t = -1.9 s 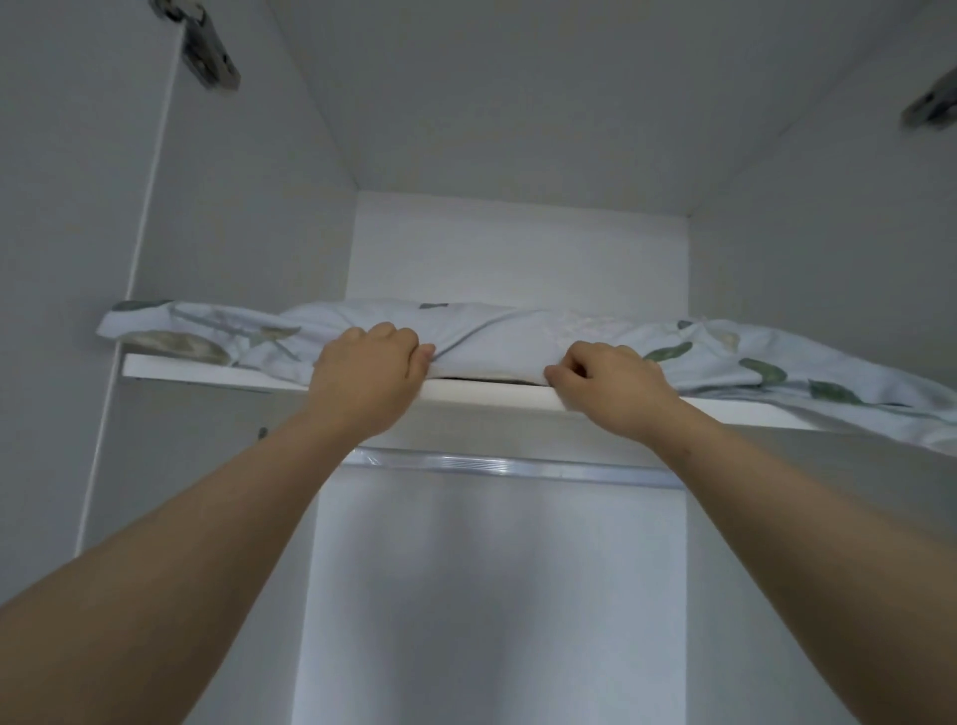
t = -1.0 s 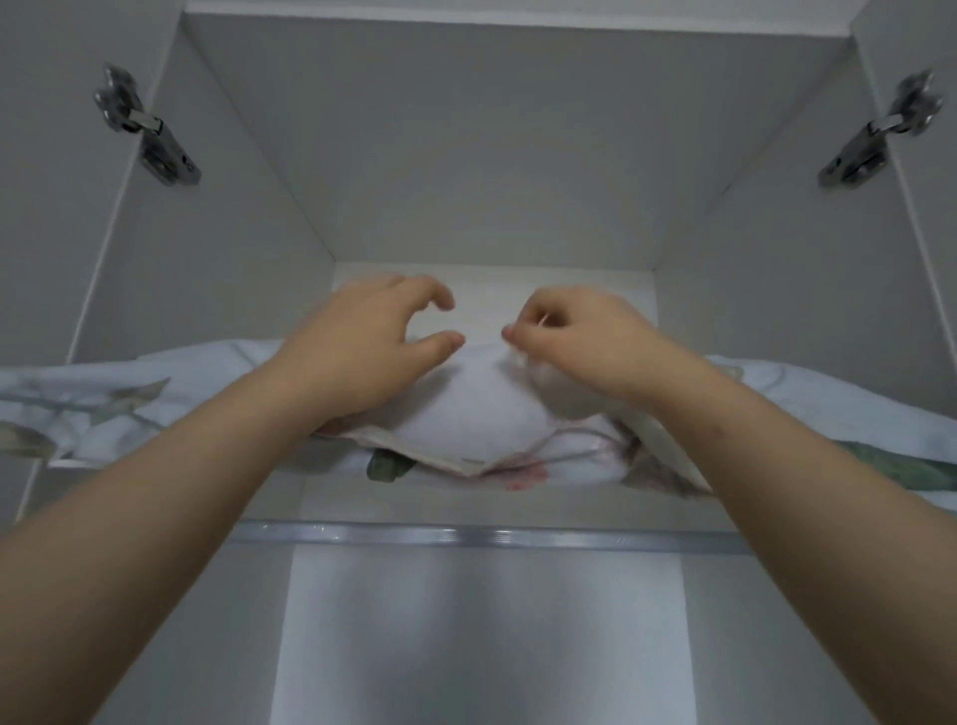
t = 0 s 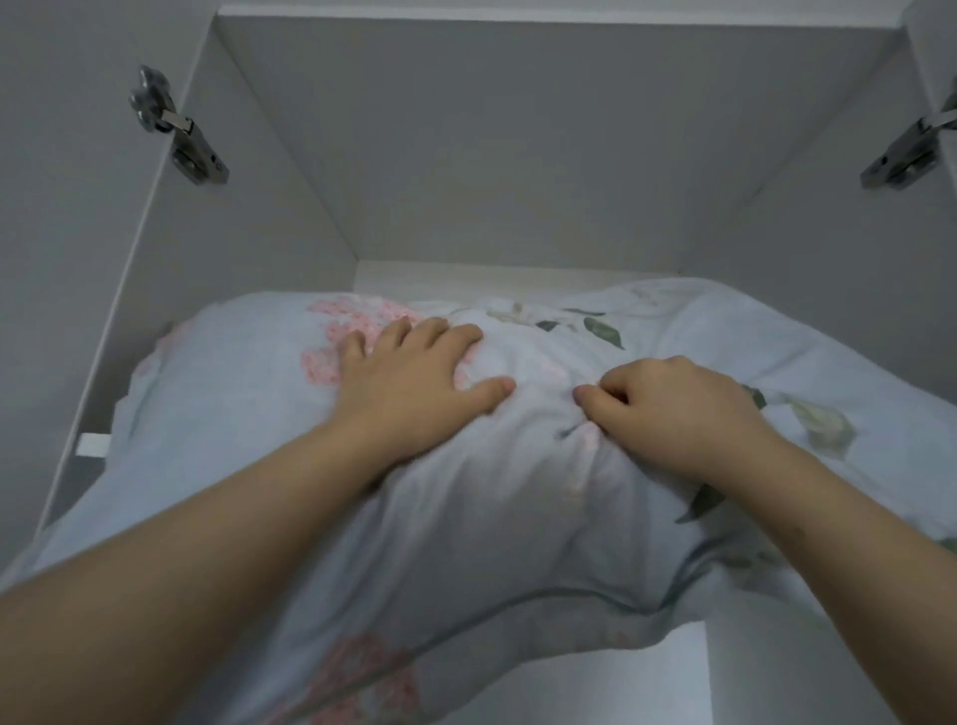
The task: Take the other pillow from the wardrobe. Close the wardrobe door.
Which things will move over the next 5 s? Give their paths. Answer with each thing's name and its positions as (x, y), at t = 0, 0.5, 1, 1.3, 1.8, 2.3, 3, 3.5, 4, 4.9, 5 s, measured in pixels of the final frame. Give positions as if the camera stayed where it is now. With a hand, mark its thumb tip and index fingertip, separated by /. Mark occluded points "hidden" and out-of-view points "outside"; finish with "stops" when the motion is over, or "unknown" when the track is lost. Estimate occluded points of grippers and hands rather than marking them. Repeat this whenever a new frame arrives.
floral pillow: (516, 463) (508, 497) (477, 519) outside hidden hidden hidden hidden hidden hidden hidden
left hand: (508, 373)/(480, 330) (478, 376)/(450, 408) (419, 481)/(377, 543) (341, 689)/outside outside unknown
right hand: (573, 374)/(619, 418) (542, 374)/(559, 395) (537, 451)/(570, 508) (480, 683)/outside unknown

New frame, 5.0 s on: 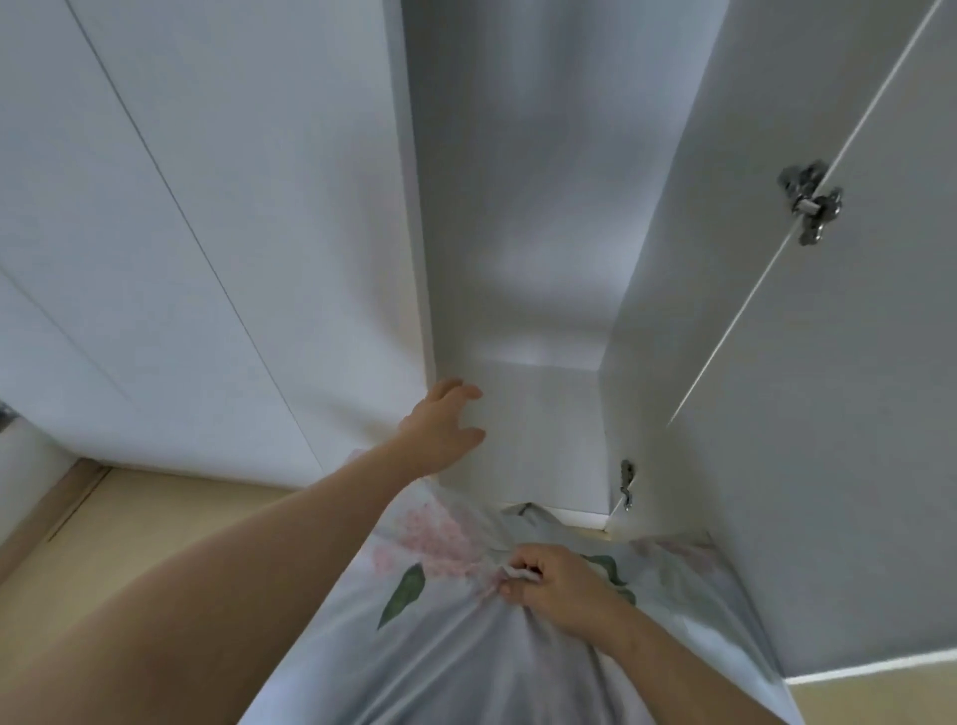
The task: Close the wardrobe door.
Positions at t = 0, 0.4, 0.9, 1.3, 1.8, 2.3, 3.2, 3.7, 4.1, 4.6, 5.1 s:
floral pillow: (508, 635) (457, 576) (437, 555) (517, 585) (569, 597) (532, 590) (284, 485) (234, 433) (244, 433) (262, 454) (267, 466)
white wardrobe door: (299, 224) (185, 59) stops
white wardrobe door: (845, 419) (845, 419) (845, 419) (845, 419) (845, 419) outside (686, 198) (632, 118) (622, 109) (593, 120) (554, 158)
left hand: (479, 428)/(476, 390) (434, 438)/(431, 423) (501, 475)/(481, 478) (647, 544)/(629, 543) (683, 544)/(661, 540) (628, 526)/(607, 522) (377, 416)/(356, 426) (312, 345)/(298, 358) (303, 343)/(320, 357) (309, 350)/(320, 359) (316, 350)/(321, 366)
right hand: (491, 580)/(497, 588) (484, 521)/(499, 538) (504, 486)/(505, 512) (675, 573)/(677, 564) outside outside (527, 359)/(555, 354) (430, 255)/(477, 246) (430, 235)/(473, 223) (431, 228)/(469, 220) (317, 388)/(325, 387)

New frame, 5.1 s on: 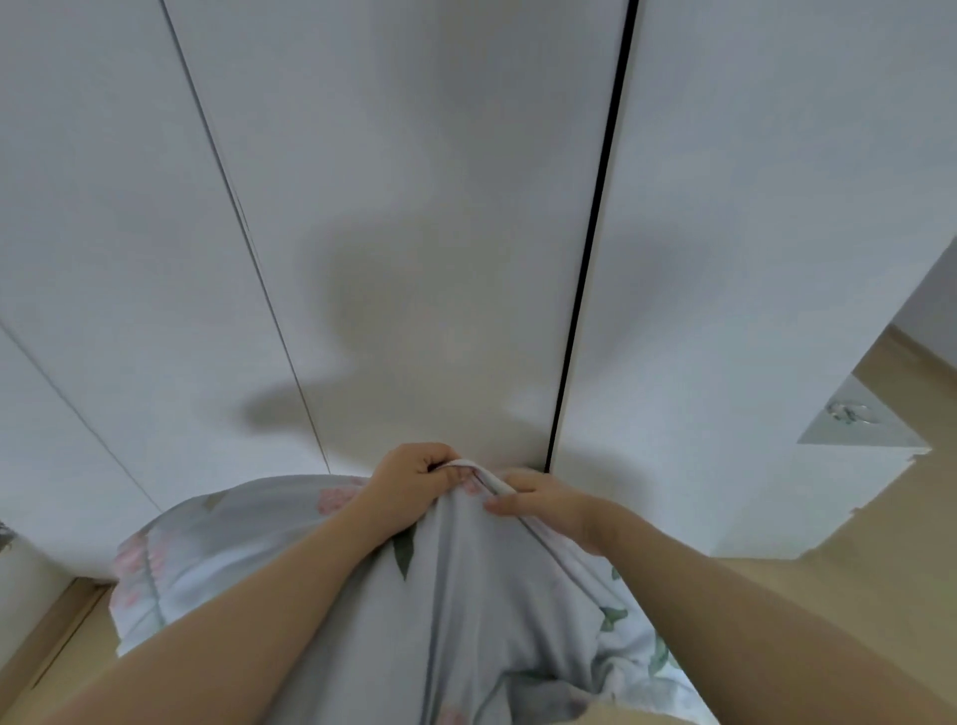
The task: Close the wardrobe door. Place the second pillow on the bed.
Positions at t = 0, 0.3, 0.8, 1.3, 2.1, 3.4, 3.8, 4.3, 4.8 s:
floral pillow: (434, 598) (425, 612) (436, 671) (619, 703) outside outside outside hidden hidden
left hand: (470, 465)/(467, 478) (461, 488)/(451, 503) (485, 548)/(467, 562) (662, 613)/(661, 631) outside outside outside unknown
right hand: (476, 506)/(470, 501) (486, 517)/(488, 519) (514, 578)/(521, 612) (691, 661)/(695, 697) outside outside outside unknown

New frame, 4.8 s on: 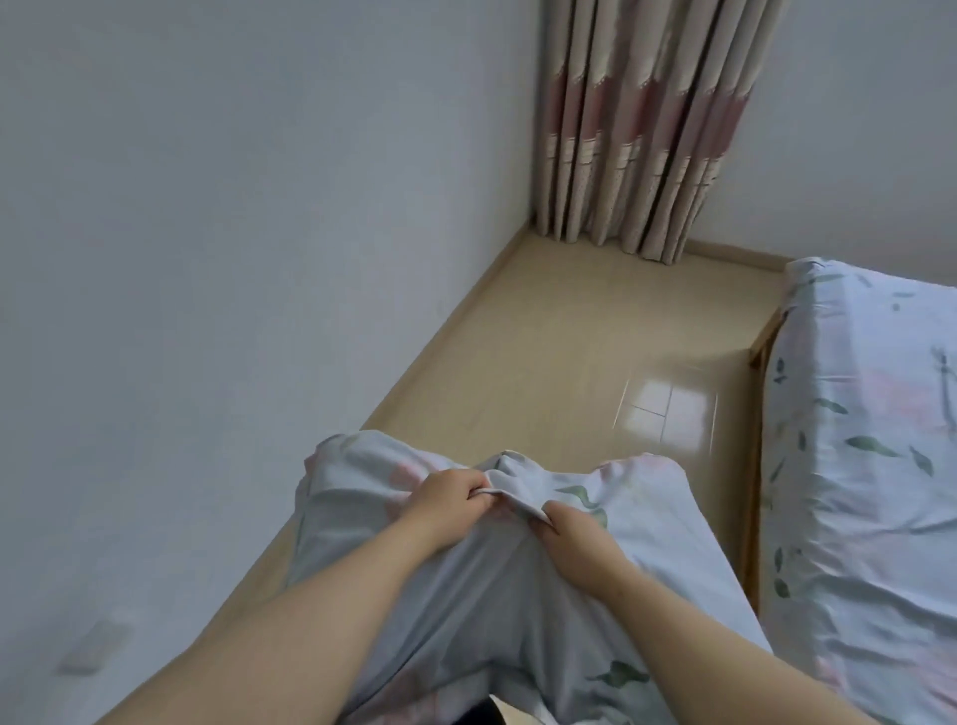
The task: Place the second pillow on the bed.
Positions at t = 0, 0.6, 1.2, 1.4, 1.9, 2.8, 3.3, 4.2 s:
floral pillow: (501, 583) (598, 316) (689, 208) (711, 187) (756, 142) (944, 121) outside outside
left hand: (496, 491)/(476, 514) (611, 271)/(607, 283) (693, 177)/(689, 187) (712, 163)/(710, 168) (773, 123)/(770, 126) outside outside outside
right hand: (535, 512)/(555, 539) (636, 291)/(639, 305) (711, 197)/(720, 193) (732, 175)/(738, 172) (787, 138)/(785, 140) outside outside outside

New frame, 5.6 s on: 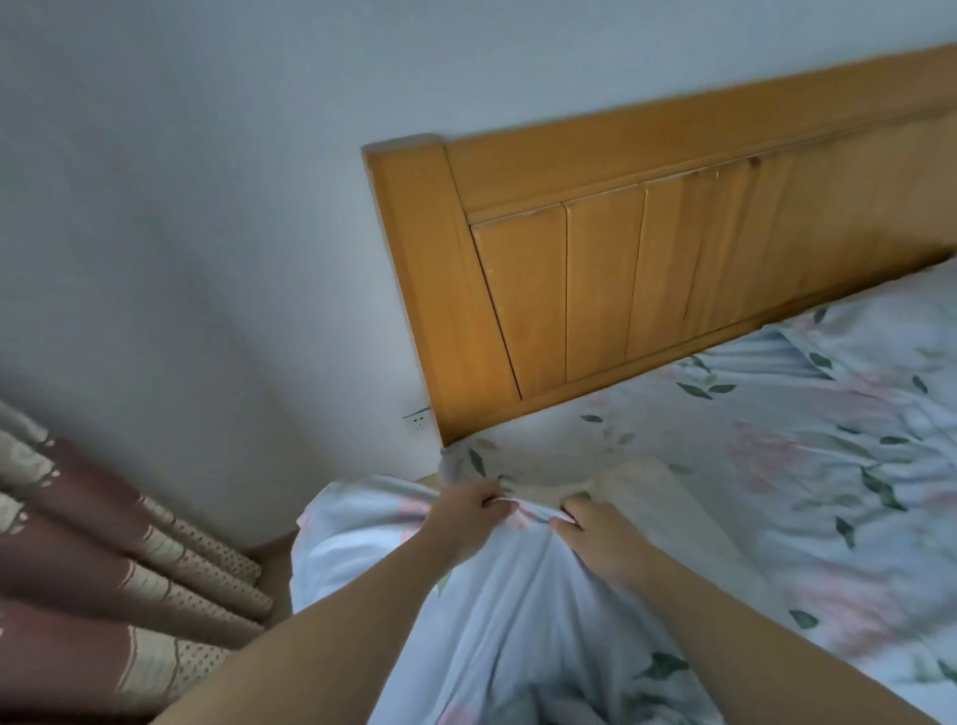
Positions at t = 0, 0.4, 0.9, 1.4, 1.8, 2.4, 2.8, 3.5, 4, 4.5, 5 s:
floral pillow: (531, 598) (590, 520) (652, 568) (648, 604) (644, 604) (622, 600) (637, 556) (689, 429) (677, 433) (669, 428) (671, 453)
left hand: (510, 495)/(506, 512) (570, 437)/(567, 452) (640, 476)/(629, 490) (591, 575)/(586, 583) (629, 578)/(617, 512) (616, 570)/(599, 550) (625, 507)/(610, 504) (661, 428)/(648, 407) (586, 422)/(537, 427) (571, 424)/(554, 420) (588, 475)/(540, 481)
right hand: (552, 515)/(572, 535) (605, 459)/(623, 474) (674, 504)/(690, 521) (673, 617)/(672, 629) (668, 624)/(717, 601) (646, 650)/(669, 636) (683, 555)/(688, 552) (718, 447)/(736, 428) (672, 470)/(694, 506) (685, 456)/(714, 457) (674, 545)/(655, 568)

